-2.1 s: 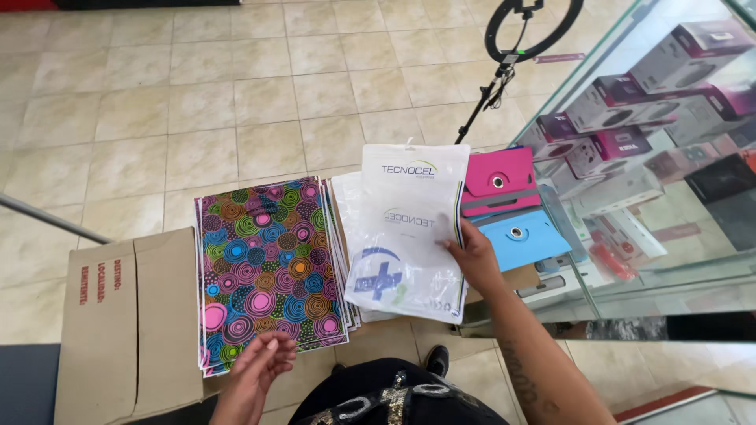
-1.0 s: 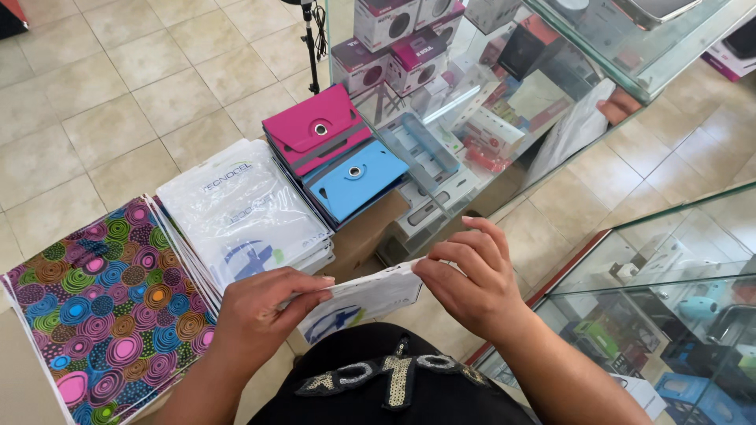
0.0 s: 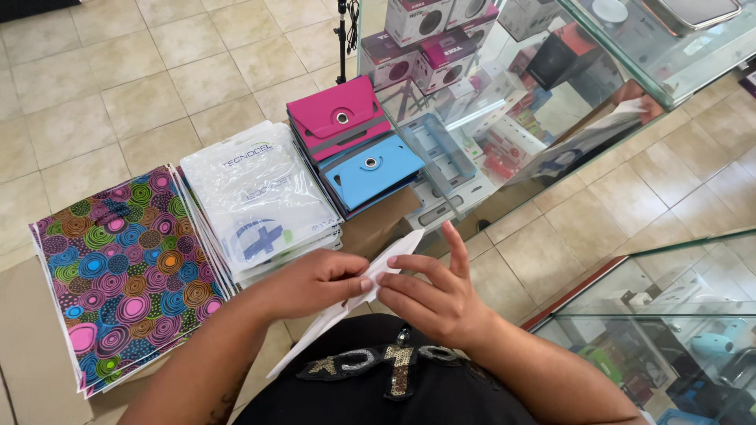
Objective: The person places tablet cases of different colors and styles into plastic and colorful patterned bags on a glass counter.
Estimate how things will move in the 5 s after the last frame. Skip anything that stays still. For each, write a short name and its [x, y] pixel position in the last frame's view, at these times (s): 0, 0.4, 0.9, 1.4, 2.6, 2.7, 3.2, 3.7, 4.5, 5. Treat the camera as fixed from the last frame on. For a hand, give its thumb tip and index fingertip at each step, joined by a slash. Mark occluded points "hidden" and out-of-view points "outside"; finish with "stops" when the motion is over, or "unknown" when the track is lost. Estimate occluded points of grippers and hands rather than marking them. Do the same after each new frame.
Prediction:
white Tecnocel plastic pouch: [352, 297] [322, 296] [309, 294] [308, 307] [287, 278] [325, 278] [392, 287] [390, 308] [350, 318] [320, 333]
pink tablet case: [339, 118] [339, 118] [339, 118] [339, 118] [363, 257] [380, 274] [378, 302] [377, 317] [343, 328] hidden
left hand: [378, 286]/[345, 295] [312, 255]/[294, 271] [256, 308]/[255, 305] [241, 338]/[252, 329] [269, 317]/[274, 315] [283, 321]/[289, 316] [332, 338]/[344, 320] [306, 344]/[337, 323] [285, 337]/[301, 322] [281, 346]/[249, 327]
right hand: [384, 292]/[381, 293] [357, 299]/[353, 298] [352, 292]/[370, 290] [356, 146]/[355, 146] [400, 260]/[395, 235] [418, 262]/[416, 239] [455, 308]/[446, 269] [457, 294]/[448, 283] [406, 293]/[409, 290] [371, 296]/[371, 296]

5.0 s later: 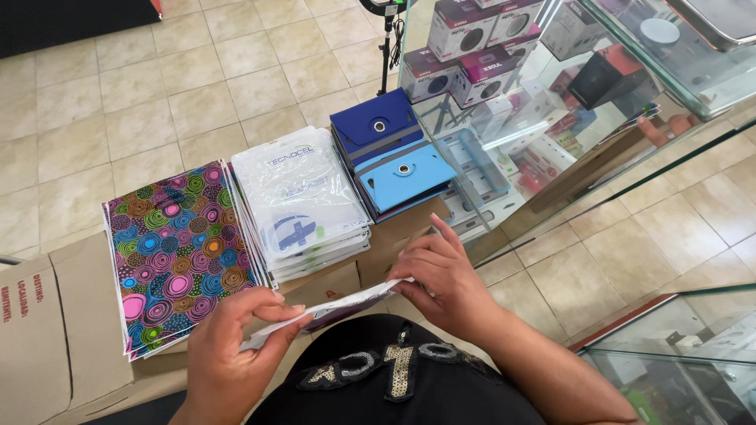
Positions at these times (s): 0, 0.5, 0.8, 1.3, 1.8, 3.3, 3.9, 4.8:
white Tecnocel plastic pouch: [340, 311] [320, 316] [319, 316] [295, 313] [293, 288] [436, 222] [450, 216] [382, 185]
pink tablet case: hidden hidden hidden hidden hidden [401, 260] [403, 238] [348, 230]
colorful circle-patterned bag: [180, 254] [180, 254] [180, 254] [180, 254] [180, 254] [249, 237] [245, 241] [249, 245]
left hand: [304, 318]/[277, 295] [302, 319]/[272, 297] [312, 325]/[294, 309] [288, 315]/[278, 320] [196, 288]/[195, 289] [278, 284]/[285, 286] [299, 227]/[306, 232] [279, 242]/[285, 237]
right hand: [391, 283]/[391, 283] [360, 287]/[359, 288] [334, 303]/[337, 304] [304, 307]/[305, 304] [364, 296]/[385, 186] [429, 279]/[433, 274] [422, 255]/[437, 243] [355, 253]/[374, 231]

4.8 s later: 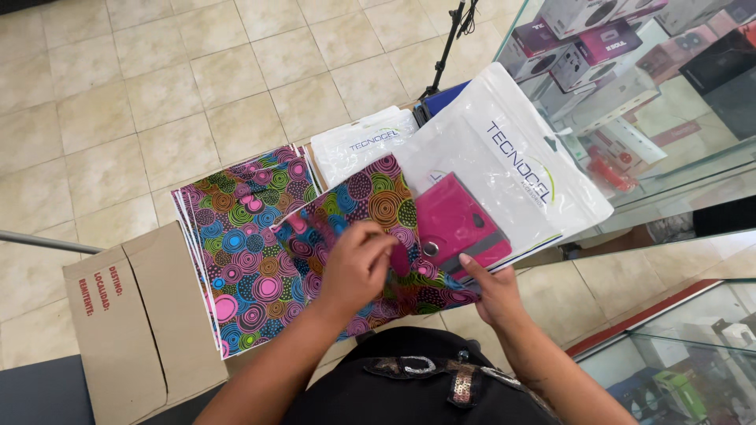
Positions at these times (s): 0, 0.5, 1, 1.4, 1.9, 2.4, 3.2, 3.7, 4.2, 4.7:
white Tecnocel plastic pouch: [490, 183] [436, 153] [373, 247] hidden hidden hidden hidden hidden hidden hidden
pink tablet case: [451, 231] [441, 220] hidden hidden hidden hidden hidden hidden hidden hidden
colorful circle-patterned bag: [366, 254] [389, 268] [387, 275] [385, 324] [328, 313] [44, 329] [136, 326] stops
white Tecnocel plastic pouch: [364, 142] [364, 142] [364, 142] [364, 142] [364, 142] [364, 142] [364, 142] [364, 142] [386, 190] [366, 222]
colorful circle-patterned bag: [246, 254] [246, 254] [246, 254] [246, 254] [246, 254] [246, 254] [266, 255] [255, 276] [255, 267] [255, 244]
left hand: [392, 249]/[398, 243] [358, 248]/[360, 228] [324, 297]/[298, 274] [279, 403]/[261, 402] [337, 365]/[340, 358] [178, 417]/[168, 408] [162, 386]/[183, 389] [251, 325]/[240, 314] [261, 294]/[243, 282] [310, 186]/[302, 186]
right hand: [460, 256]/[475, 232] [489, 240]/[481, 207] [482, 206]/[483, 197] [492, 233]/[487, 216] [304, 300]/[311, 276] [45, 242]/[35, 220] [343, 301]/[327, 291] [339, 327]/[321, 298] [439, 235]/[421, 218] [460, 242]/[449, 240]

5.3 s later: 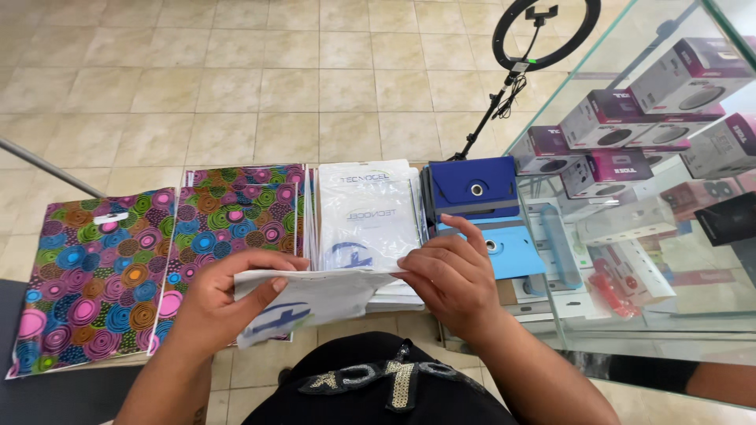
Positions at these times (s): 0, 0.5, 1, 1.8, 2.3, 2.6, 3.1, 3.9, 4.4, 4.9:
white Tecnocel plastic pouch: [317, 300] [309, 311] [315, 322] [284, 310] [301, 310] [317, 304] [344, 347] [340, 324] stops
light blue tablet case: [502, 248] [502, 248] [502, 248] [502, 248] [486, 259] [480, 246] [383, 331] [326, 334] [338, 341] [323, 337]
left hand: [285, 281]/[295, 272] [258, 318]/[268, 289] [288, 311]/[273, 319] [230, 384]/[250, 304] [265, 313]/[280, 276] [269, 344]/[277, 328] [299, 365]/[314, 306] [261, 338]/[267, 334] [272, 363]/[288, 344] [272, 357]/[282, 343]
right hand: [396, 266]/[404, 267] [291, 323]/[284, 317] [286, 355]/[298, 356] [476, 272]/[485, 253] [511, 271]/[512, 276] [506, 286]/[516, 266] [444, 343]/[495, 309] [433, 337]/[436, 337] [418, 340]/[422, 336] [388, 334]/[386, 329]

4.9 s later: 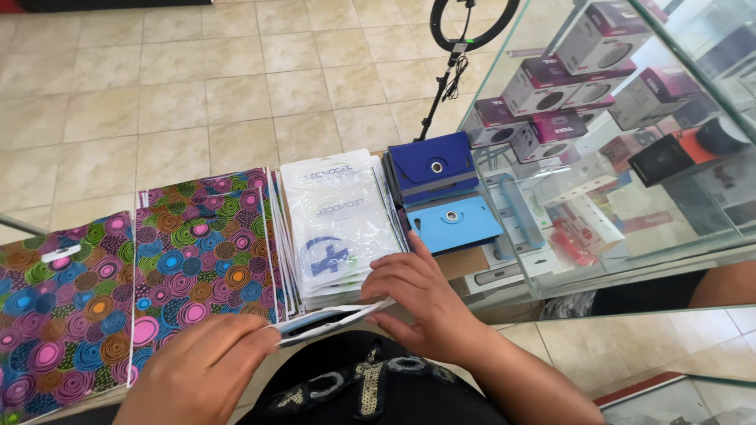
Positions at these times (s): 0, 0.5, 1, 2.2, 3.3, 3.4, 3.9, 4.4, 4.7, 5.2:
white Tecnocel plastic pouch: [328, 321] [308, 326] [291, 332] [308, 324] [458, 232] [457, 231] [469, 234] [492, 240] [473, 236] [435, 204]
light blue tablet case: [310, 322] hidden hidden hidden [416, 266] [418, 263] [424, 263] [446, 260] [425, 243] [400, 244]
colorful circle-patterned bag: [203, 266] [203, 266] [203, 266] [203, 266] [268, 224] [295, 233] [313, 245] [314, 237] [323, 245] [320, 268]
left hand: [262, 349]/[270, 335] [266, 353]/[272, 339] [250, 345]/[250, 312] [232, 340]/[228, 332] [292, 260]/[294, 257] [310, 282]/[312, 277] [371, 260]/[370, 261] [358, 238]/[355, 239] [375, 268]/[357, 238] [308, 247]/[326, 233]
right hand: [372, 308]/[368, 303] [331, 314]/[336, 316] [327, 308]/[326, 310] [385, 323]/[413, 211] [444, 277]/[455, 264] [441, 275]/[451, 263] [444, 284]/[456, 268] [485, 276]/[499, 259] [447, 271]/[463, 259] [431, 260]/[436, 237]

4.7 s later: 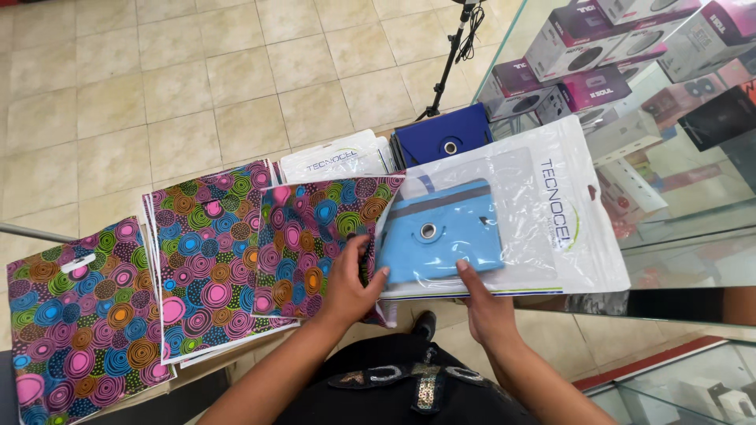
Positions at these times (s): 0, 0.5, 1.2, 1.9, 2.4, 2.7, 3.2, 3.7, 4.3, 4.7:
white Tecnocel plastic pouch: [490, 224] [445, 193] [286, 148] [318, 259] hidden hidden hidden hidden hidden hidden
light blue tablet case: [437, 234] [409, 238] [319, 201] hidden hidden hidden hidden hidden hidden hidden
colorful circle-patterned bag: [325, 248] [319, 282] [319, 295] [319, 288] [322, 307] [302, 338] [283, 327] [101, 281] [72, 329] [52, 345]
left hand: [383, 268]/[362, 235] [305, 258]/[323, 242] [252, 259]/[242, 252] [208, 276]/[198, 261] [180, 292]/[153, 268] [139, 297]/[135, 281] [253, 366]/[259, 356] [178, 383]/[194, 365] [95, 374]/[94, 388] [105, 404]/[71, 417]
right hand: [462, 266]/[480, 248] [444, 256]/[449, 229] [401, 255]/[403, 241] [432, 227]/[434, 226] [463, 236]/[453, 236] [446, 283]/[425, 276] [353, 274]/[353, 275] [214, 228]/[214, 229] [374, 239]/[374, 295] [451, 232]/[402, 219]

